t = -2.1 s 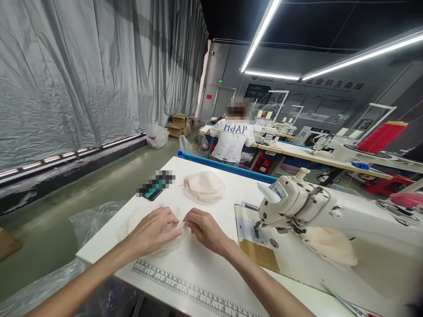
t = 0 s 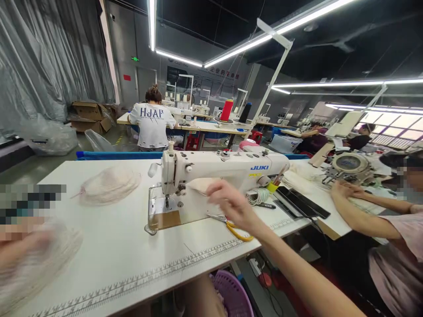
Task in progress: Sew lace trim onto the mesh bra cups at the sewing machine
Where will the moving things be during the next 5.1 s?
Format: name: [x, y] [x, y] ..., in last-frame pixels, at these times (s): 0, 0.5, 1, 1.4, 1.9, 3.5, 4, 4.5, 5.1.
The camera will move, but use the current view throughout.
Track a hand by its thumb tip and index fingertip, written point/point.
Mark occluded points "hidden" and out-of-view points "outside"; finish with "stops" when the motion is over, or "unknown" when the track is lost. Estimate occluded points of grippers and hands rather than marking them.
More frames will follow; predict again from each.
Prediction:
white lace piece: [215, 204] [204, 231] [200, 230] [196, 232] [194, 230] [200, 217] stops
sheer mesh bra cup: hidden hidden hidden hidden hidden [208, 188] [207, 190] [224, 226] outside
right hand: [217, 200]/[209, 206] [227, 230]/[220, 224] [205, 290]/[197, 293] [202, 307]/[196, 296] [208, 249]/[217, 241] [218, 192]/[215, 190] [215, 182]/[211, 181] [229, 190]/[227, 196] [191, 276]/[197, 283]

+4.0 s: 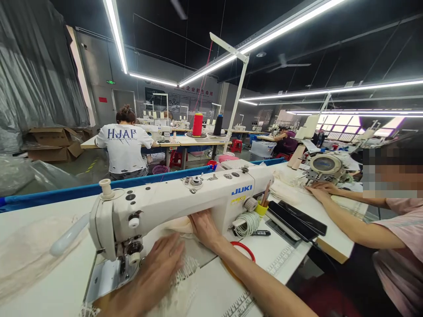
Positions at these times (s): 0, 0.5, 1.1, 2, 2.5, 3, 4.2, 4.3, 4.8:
white lace piece: [86, 312] [86, 312] [86, 312] [86, 312] hidden hidden outside stops
sheer mesh bra cup: [183, 226] [203, 302] outside outside hidden hidden outside stops
sheer mesh bra cup: hidden hidden hidden hidden hidden [181, 226] outside outside hidden
right hand: [190, 216]/[185, 214] [198, 247]/[197, 256] outside outside [158, 266]/[158, 264] [177, 222]/[178, 217] outside/[214, 308] outside outside

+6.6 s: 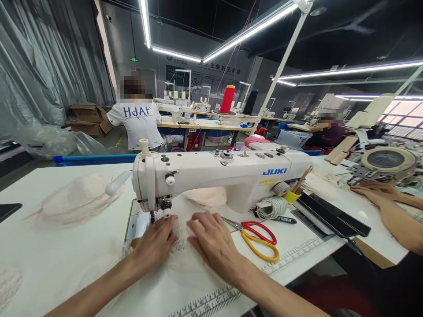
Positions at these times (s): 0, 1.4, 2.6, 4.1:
white lace piece: [106, 269] [118, 301] [127, 299] [141, 246]
sheer mesh bra cup: [99, 277] [112, 309] [123, 306] [139, 250]
sheer mesh bra cup: [186, 247] [209, 228] stops
left hand: [174, 233]/[181, 218] [139, 238]/[137, 253] [140, 242]/[147, 242] [141, 221]/[150, 227]
right hand: [193, 238]/[189, 229] [150, 262]/[145, 268] [156, 261]/[154, 267] [148, 258]/[149, 236]

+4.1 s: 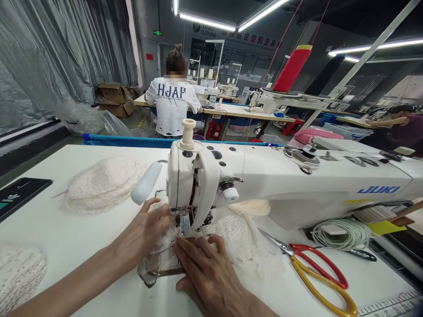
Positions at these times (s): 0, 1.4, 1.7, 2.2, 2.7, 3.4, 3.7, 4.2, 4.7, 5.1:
white lace piece: [162, 247] [161, 228] [162, 224] [163, 224] [162, 222] [164, 223] [163, 224] [163, 222] [161, 218] [157, 225]
sheer mesh bra cup: [159, 251] [157, 232] [159, 229] [160, 227] [159, 226] [160, 226] [160, 227] [160, 225] [159, 221] [154, 228]
left hand: [165, 226]/[174, 234] [173, 249]/[175, 250] [178, 258]/[179, 253] [176, 257]/[178, 249] [176, 255]/[178, 251] [175, 255]/[179, 249] [176, 258]/[177, 248] [172, 255]/[178, 249] [167, 240]/[177, 238] [173, 251]/[175, 251]
right hand: [174, 281]/[175, 248] [177, 274]/[177, 253] [179, 269]/[179, 246] [180, 270]/[180, 249] [179, 265]/[180, 242] [181, 267]/[180, 244] [181, 267]/[180, 246] [181, 267]/[180, 248] [179, 259]/[179, 238] [177, 264]/[175, 240]

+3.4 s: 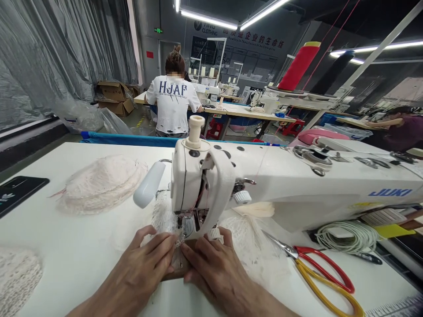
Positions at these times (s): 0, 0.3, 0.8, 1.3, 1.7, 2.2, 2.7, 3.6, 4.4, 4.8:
white lace piece: [165, 225] [165, 226] [165, 223] [163, 220] [159, 227] [168, 233] [168, 236] [168, 227] [167, 221] [165, 230]
sheer mesh bra cup: [162, 228] [161, 229] [161, 227] [160, 223] [156, 230] [166, 235] [166, 239] [165, 230] [165, 224] [162, 233]
left hand: [177, 258]/[181, 251] [178, 261]/[179, 250] [174, 258]/[180, 251] [169, 243]/[179, 240] [176, 255]/[178, 254] [183, 262]/[187, 247] [179, 263]/[184, 256] [182, 255]/[189, 245] [175, 244]/[181, 237] [176, 273]/[184, 262]
right hand: [184, 272]/[182, 247] [184, 272]/[183, 249] [184, 271]/[183, 250] [182, 262]/[181, 240] [179, 268]/[177, 242] [186, 252]/[186, 230] [188, 276]/[185, 255] [186, 267]/[184, 251] [182, 271]/[183, 247] [186, 259]/[186, 248]

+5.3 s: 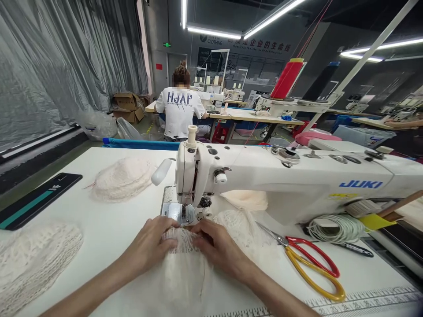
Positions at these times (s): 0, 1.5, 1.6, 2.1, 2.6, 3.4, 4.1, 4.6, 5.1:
white lace piece: [184, 260] [180, 221] [180, 222] [180, 227] [180, 226] [178, 208] [173, 204] [140, 266] outside
sheer mesh bra cup: [184, 273] [181, 234] [182, 236] [181, 250] [180, 249] [179, 215] [173, 208] [137, 266] outside
left hand: [170, 235]/[176, 228] [188, 246]/[187, 243] [186, 245]/[188, 240] [176, 232]/[183, 240] [177, 237]/[187, 240] [179, 223]/[189, 220] [176, 219]/[177, 208] outside/[154, 287] outside
right hand: [197, 235]/[193, 237] [192, 239]/[191, 241] [194, 234]/[192, 239] [192, 237]/[188, 242] [194, 239]/[188, 245] [187, 236]/[187, 222] [189, 232]/[193, 212] outside/[158, 281] outside

